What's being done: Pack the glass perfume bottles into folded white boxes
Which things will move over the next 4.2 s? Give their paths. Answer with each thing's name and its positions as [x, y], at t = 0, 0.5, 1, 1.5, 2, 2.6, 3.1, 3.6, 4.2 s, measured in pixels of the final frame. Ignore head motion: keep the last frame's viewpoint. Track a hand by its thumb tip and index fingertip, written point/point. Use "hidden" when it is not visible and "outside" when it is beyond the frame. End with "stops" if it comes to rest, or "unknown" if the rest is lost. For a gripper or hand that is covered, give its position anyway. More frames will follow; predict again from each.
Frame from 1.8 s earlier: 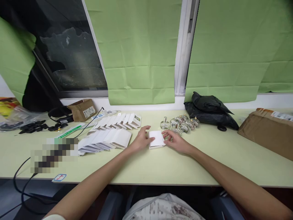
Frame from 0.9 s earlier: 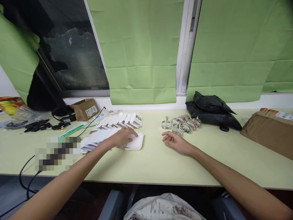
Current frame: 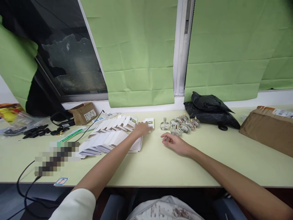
white perfume box with green picture: [149, 123] [152, 123] [148, 117] [162, 135] [163, 134] [160, 130] stops
left hand: [153, 126]/[148, 125] [156, 127]/[148, 121] [151, 120]/[144, 112] [161, 137]/[156, 125] [156, 135]/[155, 129] [156, 133]/[156, 125] [158, 137]/[154, 123] [158, 134]/[155, 124] [157, 133]/[156, 126]
right hand: [164, 143]/[162, 139] [165, 142]/[162, 138] [165, 140]/[163, 137] [167, 133]/[166, 132] [169, 132]/[166, 129] [170, 130]/[168, 122] [167, 134]/[165, 125] [168, 134]/[166, 124] [168, 134]/[166, 130]

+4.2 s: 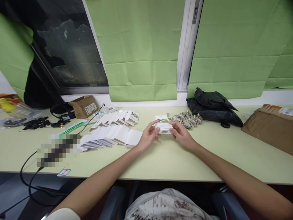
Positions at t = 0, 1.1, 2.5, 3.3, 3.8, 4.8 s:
white perfume box with green picture: [163, 125] [162, 120] [162, 131] [164, 132] stops
left hand: [159, 128]/[159, 122] [162, 132]/[158, 124] [161, 131]/[157, 123] [157, 127]/[157, 128] [157, 129]/[155, 129] [160, 130]/[158, 129]

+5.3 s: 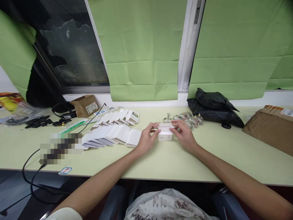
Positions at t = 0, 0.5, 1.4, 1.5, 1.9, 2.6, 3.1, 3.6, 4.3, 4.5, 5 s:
plain white cardboard insert: [134, 137] [134, 137] [134, 137] [134, 137] [134, 137] [134, 137] [134, 137] [134, 137] [134, 137] [140, 138] [145, 138]
white perfume box with green picture: [165, 133] [165, 132] [165, 132] [165, 131] [164, 129] [167, 126] [166, 126] [165, 132] stops
left hand: [160, 129]/[159, 128] [158, 129]/[159, 124] [157, 128]/[159, 125] [157, 128]/[158, 124] [157, 128]/[158, 124] [158, 130]/[162, 122] [160, 128]/[162, 127] [159, 130]/[161, 126] [139, 128]/[137, 122] [140, 138]/[136, 135] [145, 140]/[141, 129]
right hand: [172, 129]/[171, 127] [172, 128]/[171, 126] [172, 129]/[172, 124] [172, 129]/[172, 124] [176, 127]/[174, 123] [178, 124]/[174, 120] [177, 125]/[172, 122] [168, 134]/[171, 121] [169, 132]/[174, 120] stops

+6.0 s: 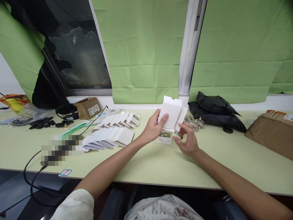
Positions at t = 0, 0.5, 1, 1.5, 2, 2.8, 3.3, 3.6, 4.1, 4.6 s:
plain white cardboard insert: [172, 114] [171, 119] [172, 117] [180, 123] [180, 124] [172, 129] [168, 134] stops
left hand: [169, 115]/[170, 112] [160, 115]/[170, 120] [169, 124]/[167, 120] [176, 132]/[176, 126] [170, 130]/[176, 117] [158, 134]/[160, 126] [159, 136]/[161, 128] [160, 136]/[162, 130] stops
right hand: [174, 137]/[179, 125] [177, 133]/[180, 128] [184, 133]/[188, 121] [180, 130]/[181, 131] [181, 129]/[183, 126] [176, 131]/[175, 128] [174, 135]/[173, 134] [173, 134]/[172, 134] [172, 135]/[171, 132] [174, 137]/[171, 132]

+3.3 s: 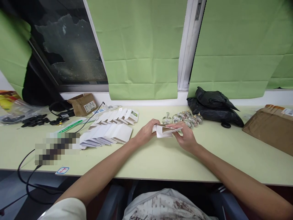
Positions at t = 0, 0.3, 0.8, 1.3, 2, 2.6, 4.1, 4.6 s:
left hand: [158, 132]/[160, 124] [159, 132]/[161, 126] [158, 133]/[161, 126] [159, 134]/[162, 126] [160, 135]/[163, 128] [160, 137]/[162, 129] [162, 138]/[165, 132] [162, 137]/[165, 130]
right hand: [173, 130]/[172, 130] [171, 130]/[170, 129] [171, 131]/[169, 128] [172, 132]/[170, 128] [172, 132]/[171, 129] [172, 132]/[170, 134] [168, 135]/[169, 133] [167, 135]/[168, 130]

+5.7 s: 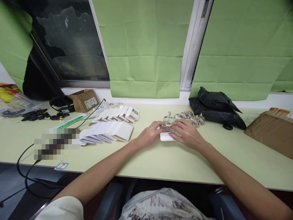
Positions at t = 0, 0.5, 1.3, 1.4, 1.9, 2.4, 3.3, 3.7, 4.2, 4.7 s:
white perfume box with green picture: [167, 136] [168, 138] [167, 131] [167, 130] [166, 130] [166, 130] [166, 131] [166, 131] [166, 130] [151, 112]
left hand: [162, 133]/[166, 132] [163, 136]/[164, 135] [166, 134]/[161, 121] [166, 134]/[161, 122] [165, 133]/[161, 121] [155, 125]/[158, 119] [161, 129]/[164, 127] [162, 131]/[163, 128] [165, 133]/[162, 120] [152, 113]/[148, 108]
right hand: [172, 134]/[171, 130] [171, 137]/[172, 136] [179, 128]/[174, 119] [179, 126]/[175, 119] [174, 129]/[175, 118] [170, 131]/[174, 118] [176, 128]/[172, 126] [175, 130]/[173, 130] [175, 129]/[173, 122] [176, 130]/[175, 120]

